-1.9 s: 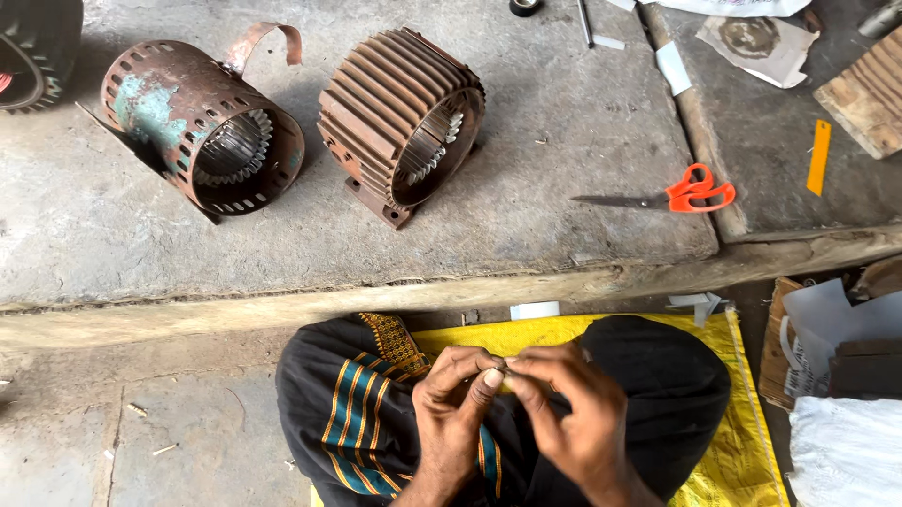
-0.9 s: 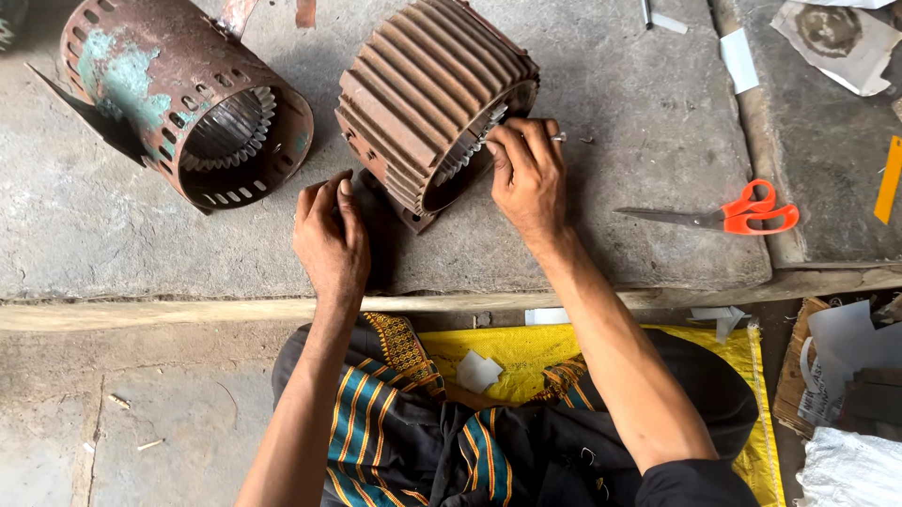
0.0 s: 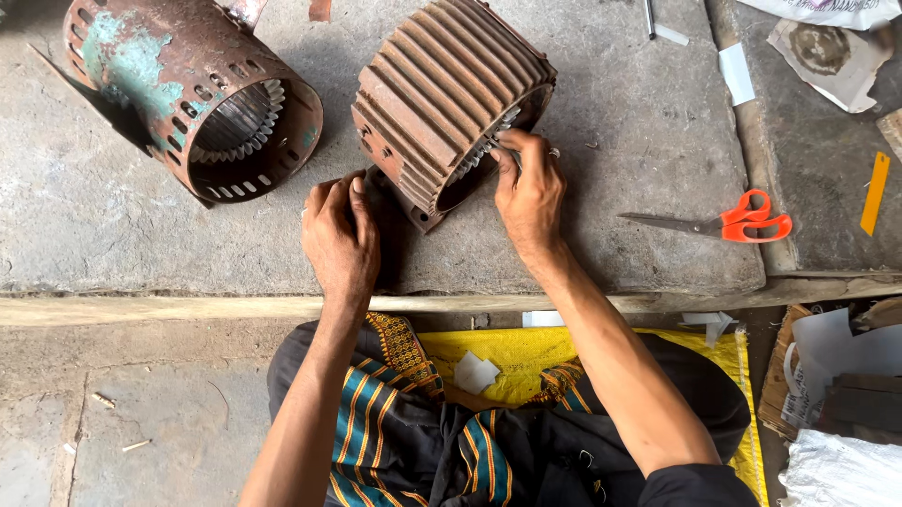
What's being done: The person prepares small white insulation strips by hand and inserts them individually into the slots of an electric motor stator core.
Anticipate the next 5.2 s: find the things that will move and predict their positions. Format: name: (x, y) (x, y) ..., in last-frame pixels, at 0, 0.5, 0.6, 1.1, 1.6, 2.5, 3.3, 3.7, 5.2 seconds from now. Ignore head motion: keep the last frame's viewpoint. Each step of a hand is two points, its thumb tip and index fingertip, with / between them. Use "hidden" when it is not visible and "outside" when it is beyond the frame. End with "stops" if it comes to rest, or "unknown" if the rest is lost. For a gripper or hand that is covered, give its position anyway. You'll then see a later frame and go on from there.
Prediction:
rusty finned motor stator: (452, 108) (452, 108) (452, 108) (452, 108) (452, 108) (452, 108) (445, 114) (443, 118) (432, 135)
left hand: (358, 183)/(361, 175) (355, 185)/(358, 177) (356, 186)/(358, 176) (361, 183)/(362, 177) (363, 185)/(362, 184) (360, 187)/(359, 181) (337, 61)/(383, 77) (362, 72)/(396, 96) (363, 98)/(386, 113)
right hand: (501, 149)/(509, 139) (496, 148)/(510, 134) (493, 150)/(514, 130) (471, 169)/(514, 118) (509, 154)/(511, 148) (507, 159)/(537, 142) (498, 150)/(524, 135) stops

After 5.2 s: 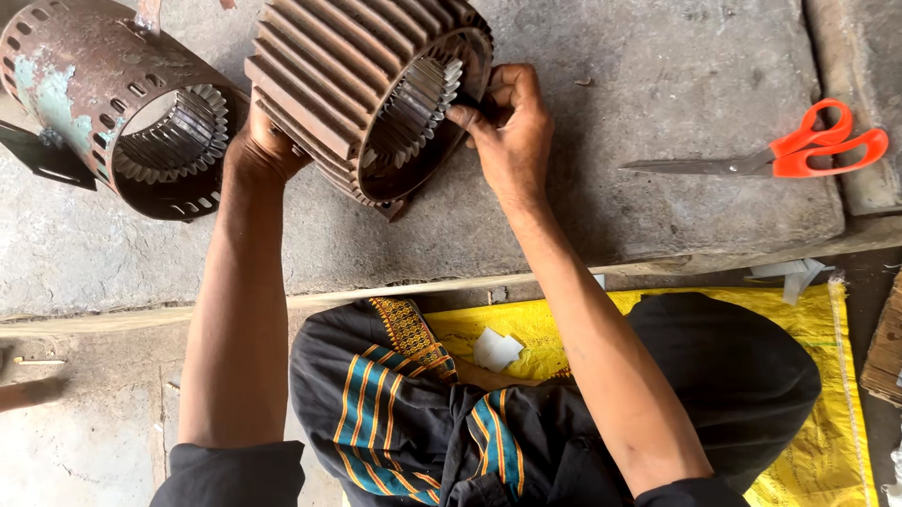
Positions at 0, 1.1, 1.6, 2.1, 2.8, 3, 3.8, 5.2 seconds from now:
rusty finned motor stator: (371, 93) (375, 89) (450, 134) (455, 103) stops
left hand: (283, 62)/(334, 68) (280, 54)/(338, 65) (369, 220)/(384, 159) (437, 229)/(373, 175) (435, 208)/(370, 159) (437, 208)/(374, 161) (451, 206)/(384, 158) (455, 215)/(387, 163)
right hand: (447, 105)/(484, 80) (449, 98)/(482, 77) (465, 84)/(468, 82) (550, 30)/(522, 54) (521, 21)/(488, 54) outside/(521, 28) (493, 101)/(477, 27) (537, 30)/outside

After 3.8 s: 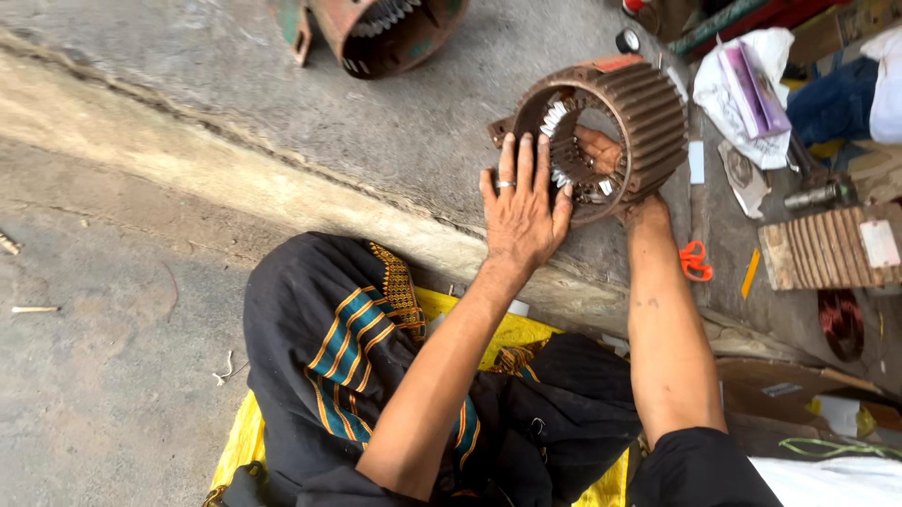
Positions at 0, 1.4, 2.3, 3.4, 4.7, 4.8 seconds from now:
left hand: (566, 188)/(539, 137) (574, 193)/(549, 140) (556, 191)/(545, 144) (553, 193)/(549, 144) (546, 164)/(539, 152) (546, 162)/(537, 149)
right hand: (606, 150)/(592, 113) (626, 135)/(603, 110) (629, 125)/(596, 122) (613, 143)/(606, 113) (607, 134)/(597, 123) (606, 135)/(596, 124)

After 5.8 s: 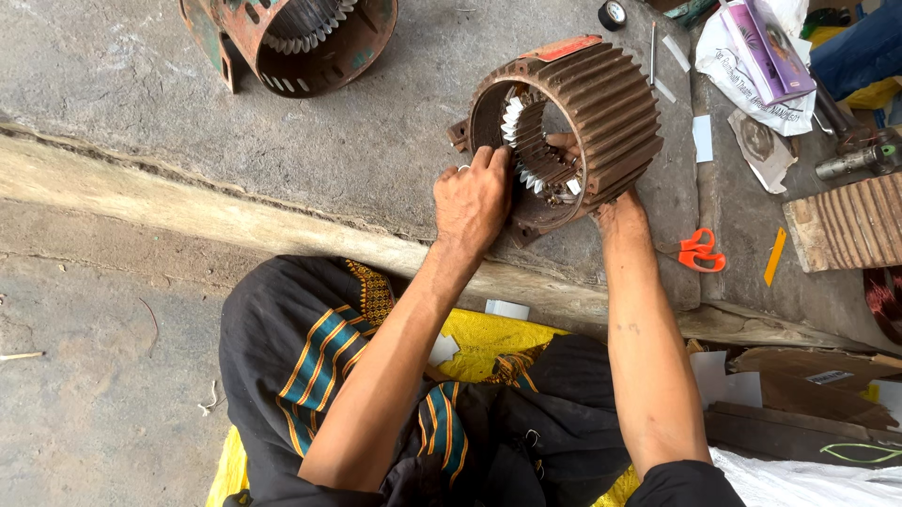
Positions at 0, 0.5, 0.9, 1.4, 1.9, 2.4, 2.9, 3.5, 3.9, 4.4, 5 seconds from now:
left hand: (500, 167)/(498, 159) (497, 164)/(497, 155) (498, 160)/(497, 151) (510, 207)/(507, 157) (510, 208)/(508, 159) (512, 208)/(503, 160) (511, 208)/(507, 160) (509, 207)/(501, 159) (513, 206)/(509, 156) (518, 206)/(508, 155) (520, 208)/(507, 156)
right hand: (573, 127)/(562, 121) (573, 131)/(560, 127) (574, 129)/(561, 127) (574, 132)/(559, 132) (573, 132)/(557, 134) (573, 130)/(557, 135) (575, 129)/(557, 136) (579, 130)/(559, 138) (587, 119)/(564, 128) (610, 103)/(582, 111) (593, 136)/(567, 143)

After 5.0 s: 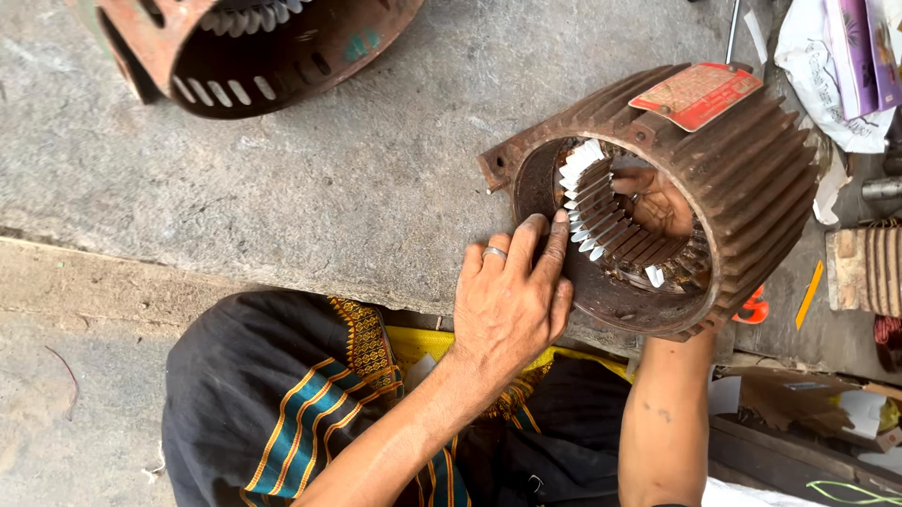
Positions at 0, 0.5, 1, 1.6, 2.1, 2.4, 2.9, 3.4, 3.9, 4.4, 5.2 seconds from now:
left hand: (565, 281)/(558, 212) (556, 262)/(564, 208) (554, 274)/(562, 215) (557, 279)/(552, 215) (553, 282)/(558, 214) (553, 280)/(559, 213) (546, 277)/(558, 215) (545, 275)/(554, 213) (546, 271)/(556, 219) (542, 274)/(551, 215) (603, 379)/(637, 341)
right hand: (664, 174)/(627, 176) (711, 161)/(668, 159) (710, 160)/(659, 159) (693, 168)/(648, 186) (685, 170)/(635, 181) (668, 173)/(627, 175) (688, 156)/(669, 138) (685, 150)/(672, 139) (671, 144)/(664, 136) (675, 137)/(670, 137) (650, 425)/(637, 423)

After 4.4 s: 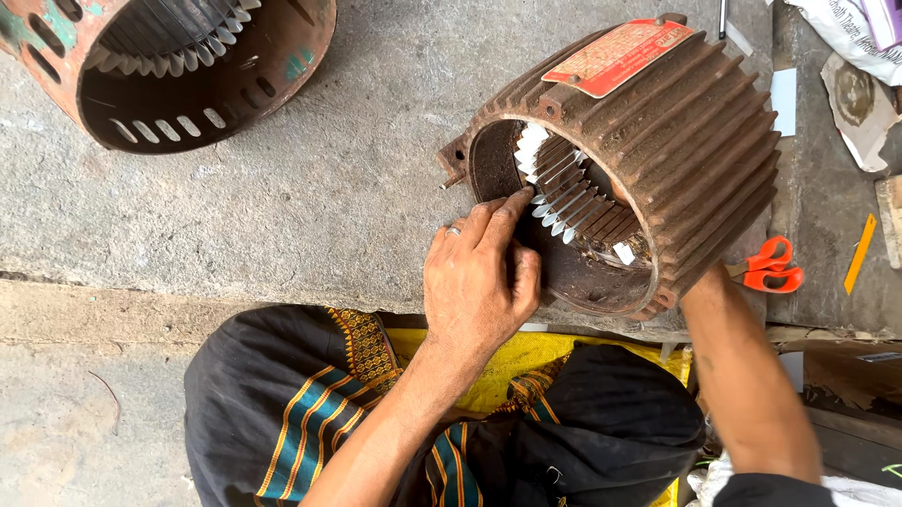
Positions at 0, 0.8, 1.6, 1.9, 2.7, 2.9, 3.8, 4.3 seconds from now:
small white insulation strip: hidden (669, 381) (619, 490) outside outside outside outside (550, 488)
left hand: (522, 255)/(522, 192) (583, 364)/(612, 321) (619, 492)/(623, 455) (614, 499)/(613, 469) outside/(605, 479) outside/(597, 477) outside/(591, 483) (558, 493)/(549, 468)
right hand: (665, 82)/(661, 82) (660, 405)/(644, 404) outside/(641, 486) (657, 505)/(677, 497) (636, 493)/(645, 485) (633, 494)/(636, 484) (601, 495)/(606, 469) (570, 470)/(562, 442)

